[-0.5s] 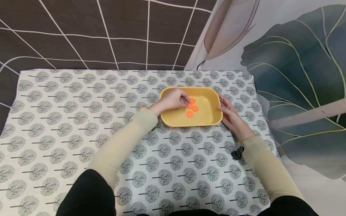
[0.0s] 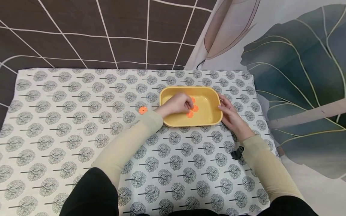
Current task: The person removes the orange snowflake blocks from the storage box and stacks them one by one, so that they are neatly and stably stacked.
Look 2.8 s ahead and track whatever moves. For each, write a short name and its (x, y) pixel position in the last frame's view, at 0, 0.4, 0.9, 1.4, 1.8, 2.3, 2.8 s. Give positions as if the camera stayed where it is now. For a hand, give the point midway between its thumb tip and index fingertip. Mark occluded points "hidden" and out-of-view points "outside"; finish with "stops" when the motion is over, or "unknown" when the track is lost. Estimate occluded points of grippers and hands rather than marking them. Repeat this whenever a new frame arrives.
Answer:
orange snowflake block: (190, 114) (190, 114) (190, 114) (190, 114) (188, 112) (184, 107) (173, 102)
left hand: (193, 111) (193, 114) (194, 114) (192, 113) (192, 110) (186, 103) (175, 99)

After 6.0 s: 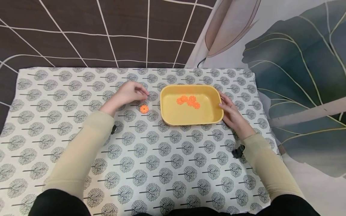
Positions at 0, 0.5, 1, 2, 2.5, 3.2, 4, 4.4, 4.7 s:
left hand: (150, 96) (168, 90) (181, 93) (184, 100) (184, 101) (186, 105) stops

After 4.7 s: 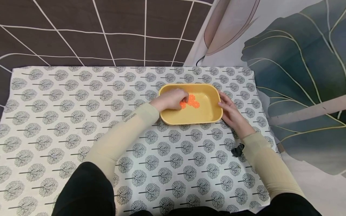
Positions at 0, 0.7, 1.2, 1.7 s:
left hand: (184, 104) (186, 105) (186, 102) (184, 96)

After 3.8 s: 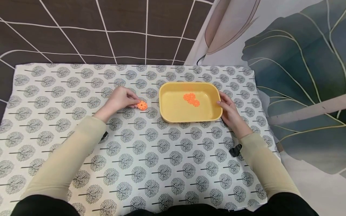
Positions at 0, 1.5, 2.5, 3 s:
left hand: (141, 101) (143, 102) (160, 87) (180, 91)

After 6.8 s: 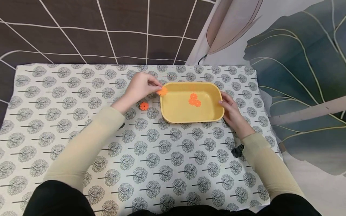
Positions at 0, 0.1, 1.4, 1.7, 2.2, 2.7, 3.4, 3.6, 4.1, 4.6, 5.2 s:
orange snowflake block: (162, 91) (160, 92) (144, 105) stops
left hand: (163, 87) (160, 88) (145, 101) (144, 101) (144, 101) (144, 102) (154, 93) (164, 91) (184, 92) (194, 97) (197, 100)

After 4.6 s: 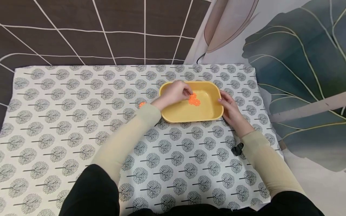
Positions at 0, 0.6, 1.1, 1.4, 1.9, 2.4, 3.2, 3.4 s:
orange snowflake block: (191, 101) (191, 101) (192, 100) (191, 100) (191, 100) (189, 102) (179, 94) (173, 92)
left hand: (193, 96) (196, 99) (196, 100) (195, 101) (195, 102) (192, 100) (183, 90) (176, 89)

